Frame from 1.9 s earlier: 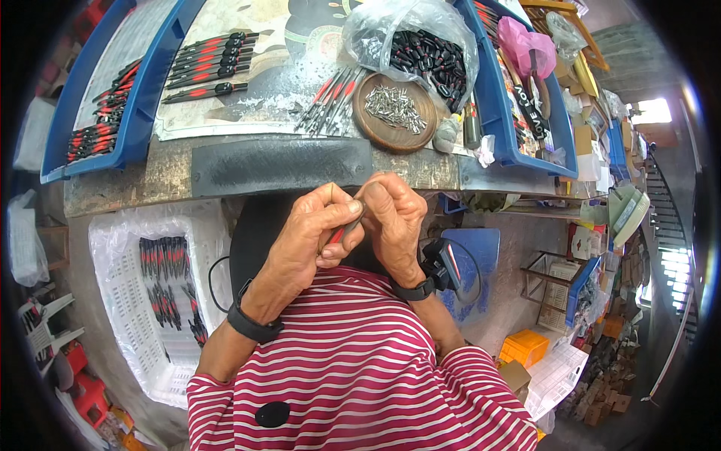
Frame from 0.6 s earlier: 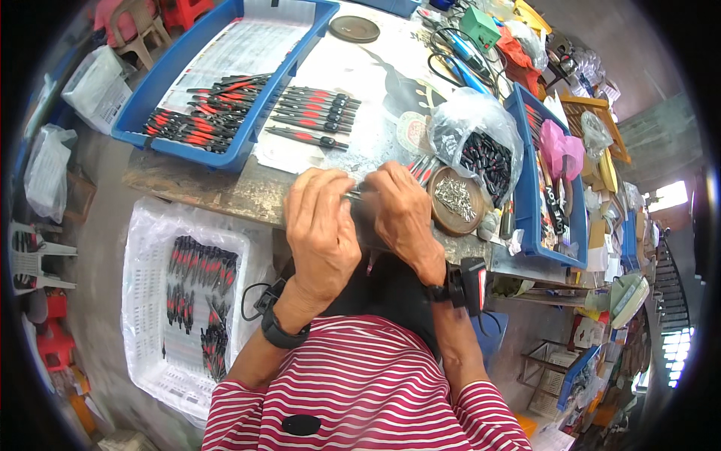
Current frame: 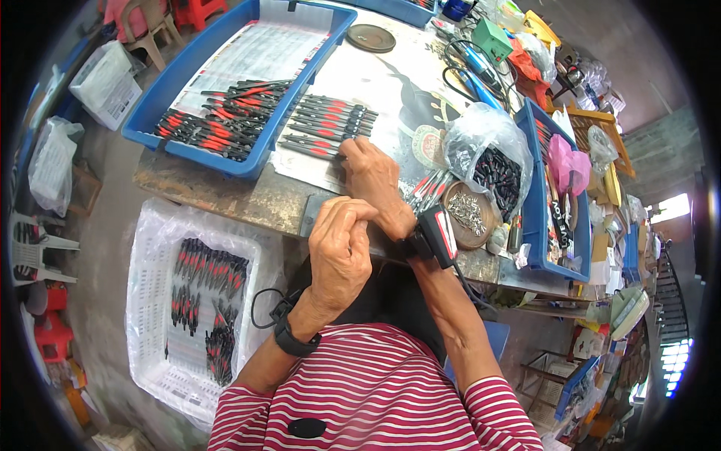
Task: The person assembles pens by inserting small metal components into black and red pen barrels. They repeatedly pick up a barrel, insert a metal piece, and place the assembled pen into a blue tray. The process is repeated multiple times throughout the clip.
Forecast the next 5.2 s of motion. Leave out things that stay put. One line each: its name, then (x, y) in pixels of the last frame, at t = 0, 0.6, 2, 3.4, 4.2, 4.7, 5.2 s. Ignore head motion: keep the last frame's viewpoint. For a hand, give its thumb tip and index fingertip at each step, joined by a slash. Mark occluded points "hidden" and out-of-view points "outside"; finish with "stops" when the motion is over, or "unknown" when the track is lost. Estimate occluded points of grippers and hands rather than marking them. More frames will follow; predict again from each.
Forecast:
black and red pen barrel: hidden (407, 186) (397, 187) (554, 246) (444, 220) (435, 214) (434, 204)
slim black and red pen piece: hidden hidden hidden hidden (455, 233) (485, 230) (453, 256)
left hand: (360, 220)/(371, 210) (398, 199)/(405, 194) (387, 194)/(390, 182) (552, 258)/(544, 259) (449, 227)/(450, 216) (438, 212)/(441, 207) (437, 207)/(435, 194)
right hand: (350, 163)/(346, 155) (406, 191)/(408, 182) (535, 226)/(537, 223) (535, 234)/(537, 234) (453, 231)/(457, 219) (490, 228)/(489, 225) (461, 253)/(461, 238)

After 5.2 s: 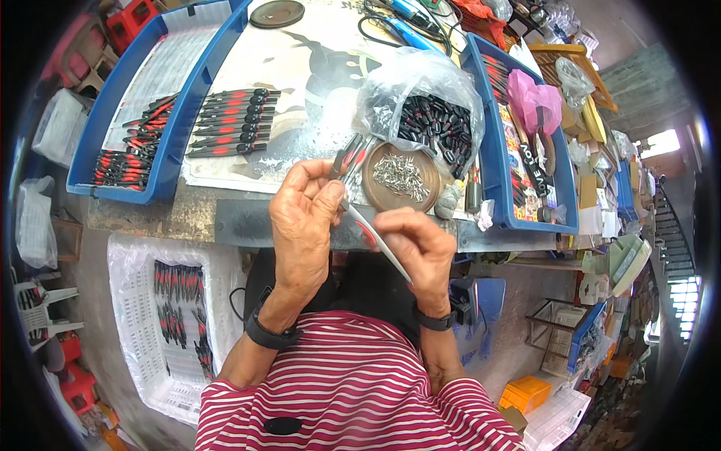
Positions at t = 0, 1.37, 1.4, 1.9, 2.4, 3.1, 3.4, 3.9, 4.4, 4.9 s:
black and red pen barrel: (337, 180) (358, 233) (357, 233) (356, 237) (361, 254) (383, 223) (377, 229) (374, 223) (363, 217) (362, 221)
slim black and red pen piece: (373, 238) (366, 241) (366, 241) (364, 243) (365, 257) hidden hidden hidden hidden hidden
small black plastic cap: hidden hidden hidden hidden hidden hidden hidden (451, 150) (413, 192) (384, 213)
left hand: (339, 184)/(338, 168) (369, 199)/(364, 198) (369, 199)/(364, 199) (369, 200)/(366, 202) (377, 221)/(374, 223) (399, 227)/(391, 220) (392, 231)/(385, 220) (384, 229)/(378, 214) (370, 225)/(366, 211) (368, 228)/(365, 211)
right hand: (383, 232)/(380, 214) (364, 228)/(382, 187) (365, 228)/(381, 187) (363, 227)/(375, 189) (387, 219)/(372, 205) (405, 210)/(396, 205) (460, 153)/(461, 144) (450, 155)/(454, 142) (398, 192)/(399, 189) (395, 196)/(393, 201)

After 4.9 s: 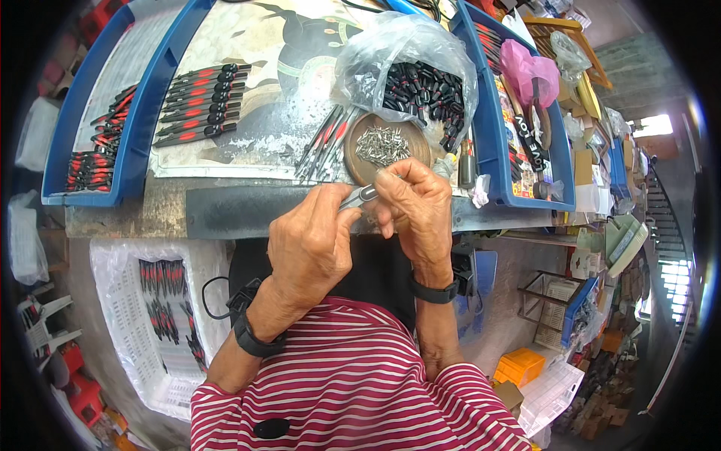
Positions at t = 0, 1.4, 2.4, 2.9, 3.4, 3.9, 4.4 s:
black and red pen barrel: (345, 203) (322, 254) (329, 252) (329, 218) (324, 218) (336, 204) (341, 202)
small black plastic cap: (370, 193) (356, 250) (361, 250) (350, 211) (355, 197) (351, 185) (358, 185)
left hand: (353, 211)/(348, 192) (349, 259)/(341, 247) (350, 257)/(344, 250) (337, 226)/(338, 206) (345, 213)/(343, 195) (346, 204)/(342, 189) (351, 204)/(345, 191)
right hand: (382, 173)/(379, 180) (355, 253)/(356, 241) (362, 250)/(360, 242) (397, 175)/(396, 164) (394, 180)/(395, 174) (396, 164)/(399, 165) (372, 187)/(372, 192)

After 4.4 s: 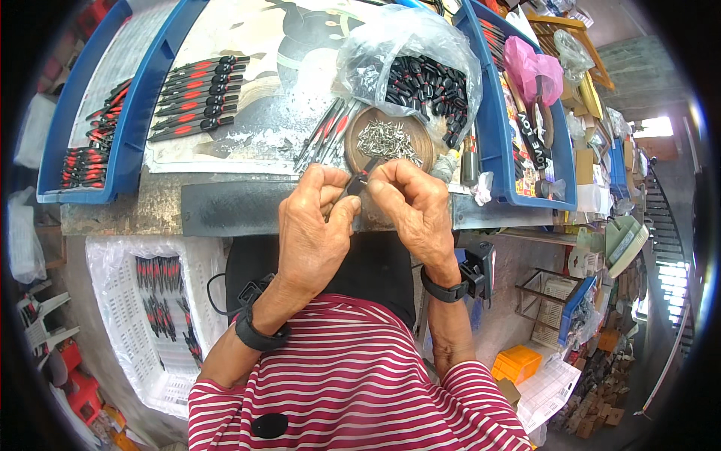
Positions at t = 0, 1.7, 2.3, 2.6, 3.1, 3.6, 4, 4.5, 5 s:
black and red pen barrel: (341, 198) (339, 229) (327, 244) (325, 242) (328, 223) (329, 225) (331, 225) (333, 224) (324, 212)
small black plastic cap: (359, 182) (358, 227) (358, 242) (358, 240) (349, 216) (351, 219) (351, 218) (351, 217) (343, 202)
left hand: (352, 200)/(345, 187) (345, 240)/(346, 218) (351, 252)/(343, 237) (348, 250)/(341, 239) (346, 227)/(335, 220) (345, 233)/(332, 221) (338, 228)/(333, 219) (348, 228)/(338, 219) (340, 213)/(330, 202)
right hand: (374, 183)/(374, 188) (361, 231)/(360, 209) (362, 255)/(355, 223) (364, 249)/(358, 222) (353, 225)/(357, 210) (353, 219)/(354, 206) (348, 215)/(346, 210) (366, 208)/(360, 208) (394, 162)/(396, 158)

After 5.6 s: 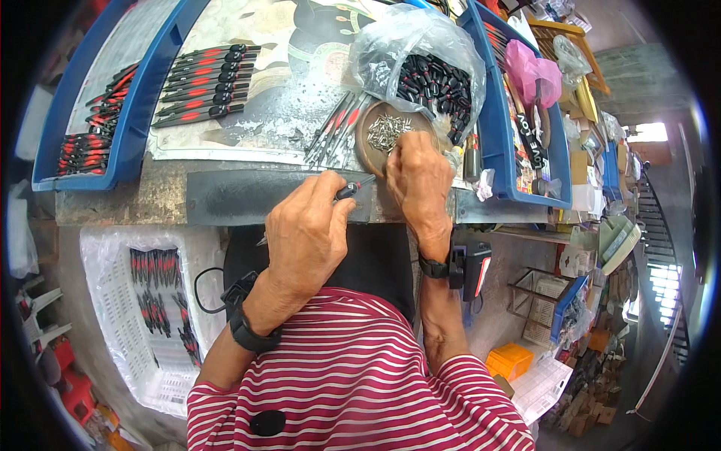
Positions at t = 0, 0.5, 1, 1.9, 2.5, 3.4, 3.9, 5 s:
black and red pen barrel: (331, 198) (339, 202) (335, 205) (336, 213) (335, 209) (352, 218) (353, 246) (212, 188)
small black plastic cap: (349, 189) (354, 192) (349, 196) (347, 198) (348, 195) hidden hidden (231, 178)
left hand: (345, 203)/(339, 188) (350, 203)/(344, 189) (347, 204)/(341, 192) (341, 211)/(337, 197) (341, 205)/(338, 183) (355, 207)/(349, 203) (360, 209)/(356, 220) (268, 176)/(268, 157)
right hand: (399, 150)/(401, 147) (372, 187)/(370, 184) (361, 195)/(365, 188) (363, 203)/(363, 199) (360, 197)/(366, 198) (368, 188)/(356, 188) (376, 187)/(362, 203) (300, 185)/(287, 167)

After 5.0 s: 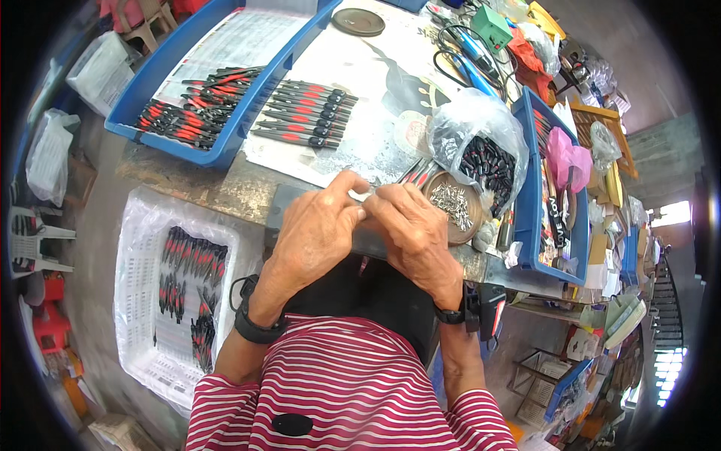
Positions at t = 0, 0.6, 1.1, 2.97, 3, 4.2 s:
black and red pen barrel: (358, 197) (294, 152) (288, 147) (294, 148) stops
small black plastic cap: (365, 196) (320, 159) stops
black and red pen barrel: hidden hidden hidden (434, 182) (437, 183) (418, 209)
left hand: (355, 207)/(357, 192) (376, 214)/(394, 197) (347, 194)/(361, 180) (410, 206)/(414, 199) (414, 207)/(417, 202) (423, 228)/(419, 215)
right hand: (378, 221)/(374, 204) (328, 166)/(328, 157) (314, 163)/(320, 151) (534, 219)/(535, 217) (532, 220)/(532, 218) (482, 216)/(483, 211)

